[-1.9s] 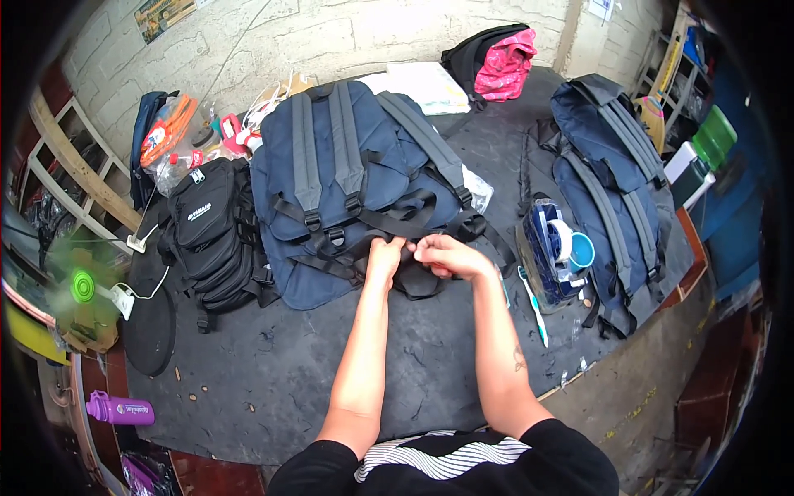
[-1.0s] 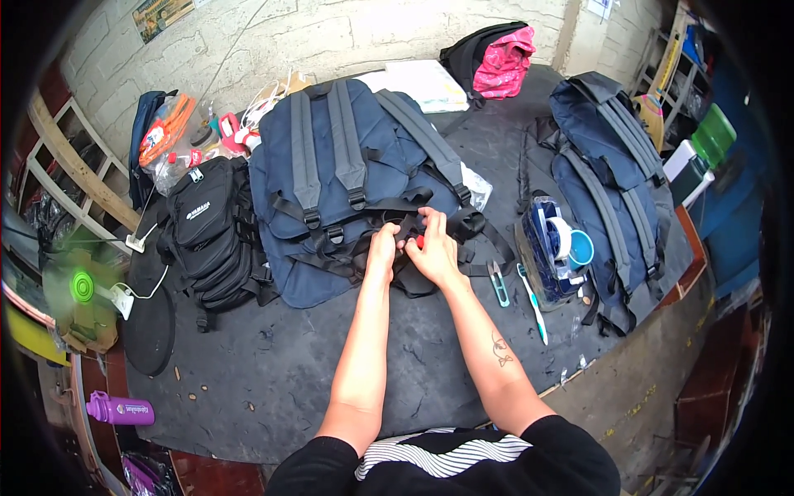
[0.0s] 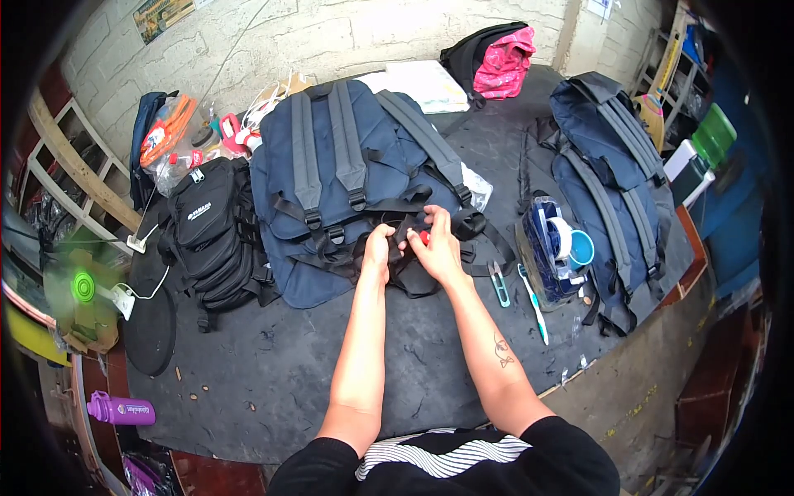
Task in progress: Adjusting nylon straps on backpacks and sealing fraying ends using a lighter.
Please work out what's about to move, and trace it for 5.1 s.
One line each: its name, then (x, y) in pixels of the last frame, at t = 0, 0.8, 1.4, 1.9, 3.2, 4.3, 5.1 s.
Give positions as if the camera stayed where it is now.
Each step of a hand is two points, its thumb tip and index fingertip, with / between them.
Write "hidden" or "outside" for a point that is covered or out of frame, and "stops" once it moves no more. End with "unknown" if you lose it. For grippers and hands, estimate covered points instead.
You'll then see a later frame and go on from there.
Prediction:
red lighter: (423, 237) (427, 240) (430, 230) (434, 250) (424, 238) stops
left hand: (391, 228)/(403, 233) (408, 240)/(402, 232) (411, 224)/(410, 223) (409, 218)/(414, 223) (404, 231)/(398, 224) stops
right hand: (411, 237)/(430, 210) (420, 237)/(435, 212) (421, 225)/(440, 209) (420, 234)/(417, 232) (416, 234)/(431, 215) stops

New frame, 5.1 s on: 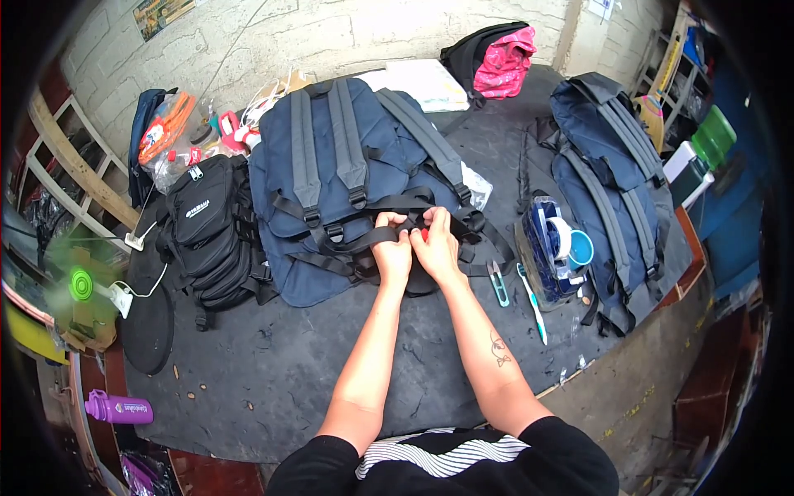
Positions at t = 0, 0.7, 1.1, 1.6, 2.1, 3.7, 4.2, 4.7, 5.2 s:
red lighter: (424, 233) (425, 229) (424, 229) (425, 228) (421, 232) (428, 232) (424, 230) (442, 231) (447, 216)
left hand: (405, 230)/(401, 221) (411, 224)/(406, 219) (410, 226)/(406, 222) (401, 210)/(399, 205) (400, 214)/(400, 211) (407, 224)/(407, 221) (400, 216)/(404, 217) (378, 209)/(392, 211) (408, 211)/(410, 213)
right hand: (415, 231)/(431, 216) (417, 227)/(431, 218) (417, 226)/(432, 215) (416, 224)/(431, 219) (414, 229)/(427, 218) (425, 208)/(429, 201) (414, 227)/(429, 213) (425, 221)/(440, 219) (422, 208)/(425, 212)

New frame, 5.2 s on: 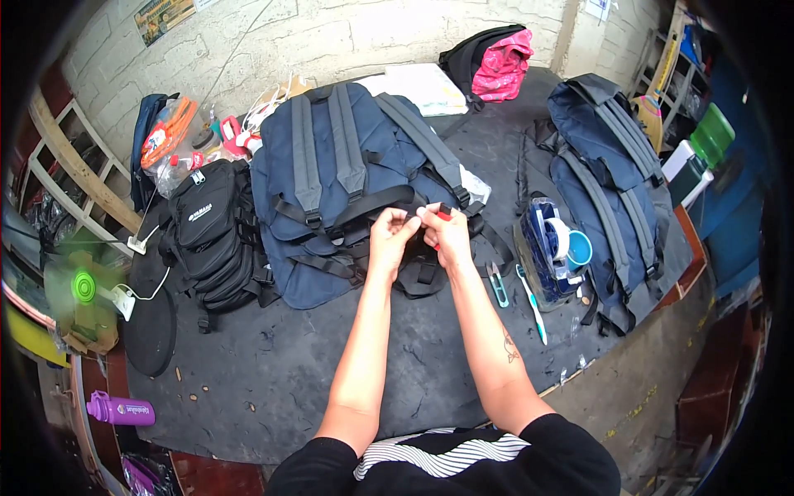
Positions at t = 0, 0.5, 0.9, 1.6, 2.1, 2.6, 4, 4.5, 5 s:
red lighter: (443, 218) (419, 237) (417, 237) (418, 234) (420, 234) (416, 235) hidden (421, 231) (422, 234)
left hand: (405, 214)/(407, 216) (396, 219)/(394, 224) (396, 219)/(392, 227) (394, 212)/(405, 215) (394, 212)/(404, 217) (391, 213)/(401, 217) (402, 221)/(401, 223) (404, 227)/(400, 216) (402, 233)/(402, 215)
right hand: (418, 210)/(421, 214) (407, 235)/(420, 221) (408, 234)/(421, 221) (411, 233)/(423, 224) (411, 232)/(422, 224) (409, 233)/(421, 226) (419, 223)/(431, 218) (414, 229)/(431, 211) (415, 231)/(432, 214)

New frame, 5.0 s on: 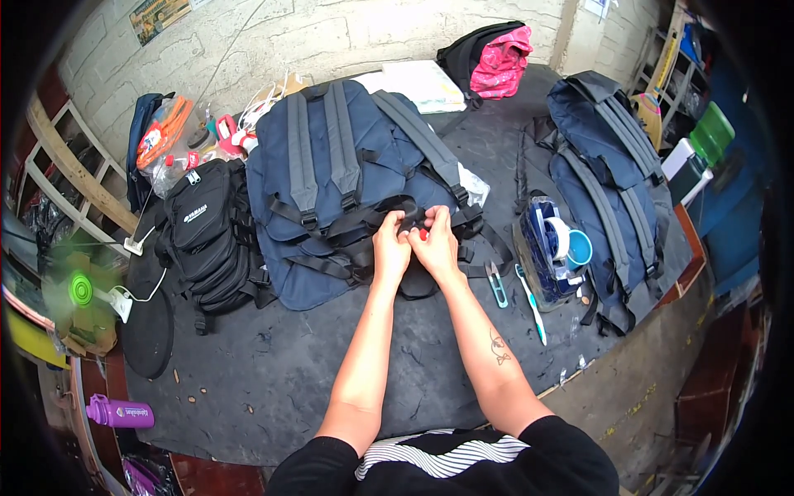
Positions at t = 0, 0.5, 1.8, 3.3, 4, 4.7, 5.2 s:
red lighter: (423, 234) (423, 234) (497, 291) stops
navy backpack with grey straps: (328, 157) (330, 157) (326, 161) (359, 311) (357, 335) (351, 312) (226, 363)
left hand: (403, 232)/(403, 214) (405, 232)/(404, 215) (359, 314)/(357, 315) (350, 459)/(331, 416) (378, 435)/(399, 408) (285, 334)/(280, 326) (224, 438)/(194, 435)
right hand: (416, 231)/(433, 214) (415, 231)/(431, 213) (453, 244)/(463, 237) (405, 382)/(393, 351) (415, 400)/(398, 372) (420, 310)/(431, 278) (323, 349)/(323, 321)

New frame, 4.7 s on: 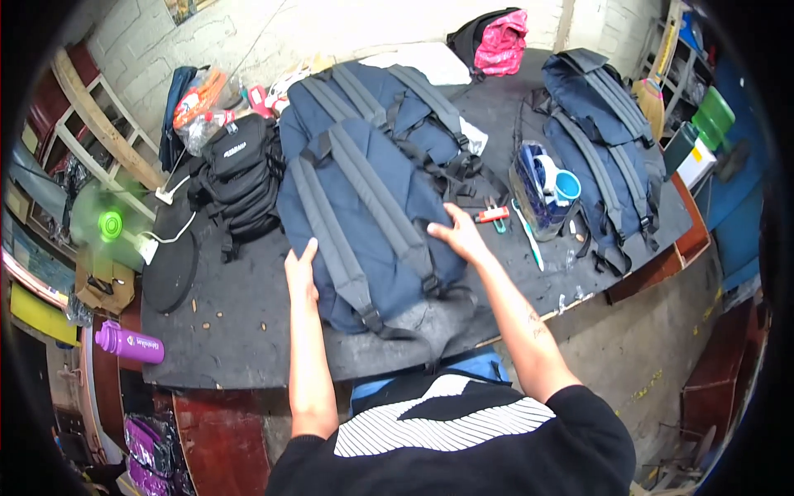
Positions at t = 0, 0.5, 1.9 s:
navy backpack with grey straps: (368, 226) (247, 282) (294, 282)
navy backpack with grey straps: (346, 99) (346, 99) (365, 115)
left hand: (308, 242)/(303, 241) (233, 355)/(203, 353) (399, 248)/(402, 237)
right hand: (429, 228)/(440, 206) (342, 250)/(344, 229) (442, 208)/(432, 196)

